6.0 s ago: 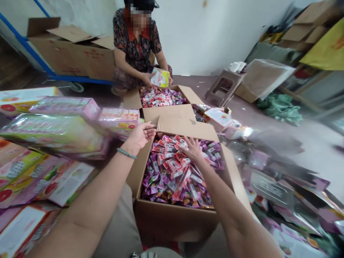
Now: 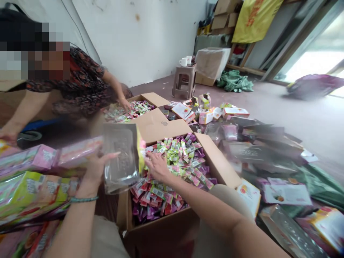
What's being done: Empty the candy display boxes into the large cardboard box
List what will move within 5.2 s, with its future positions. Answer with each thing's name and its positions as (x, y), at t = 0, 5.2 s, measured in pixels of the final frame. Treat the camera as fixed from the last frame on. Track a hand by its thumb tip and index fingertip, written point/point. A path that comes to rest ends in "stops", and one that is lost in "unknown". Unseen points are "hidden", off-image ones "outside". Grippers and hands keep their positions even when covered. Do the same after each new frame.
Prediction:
green candy display box: (123, 156) (299, 188)
left hand: (121, 154)/(113, 145) (143, 155)/(150, 158)
right hand: (145, 160)/(145, 156) (177, 145)/(176, 153)

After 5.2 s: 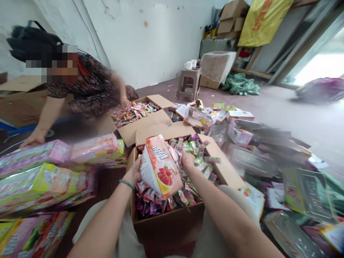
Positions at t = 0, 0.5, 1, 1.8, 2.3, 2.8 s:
orange pomegranate candy display box: (161, 166) (159, 150) (155, 143) (138, 147) (148, 151) (149, 153)
left hand: (148, 153)/(154, 156) (151, 151)/(153, 149) (140, 140)/(146, 140) (137, 155)/(130, 142) (139, 152)/(138, 142) (139, 157)/(136, 144)
right hand: (180, 145)/(179, 153) (172, 147)/(176, 153) (171, 148)/(173, 148) (157, 170)/(157, 166) (158, 157)/(155, 149) (148, 170)/(147, 166)

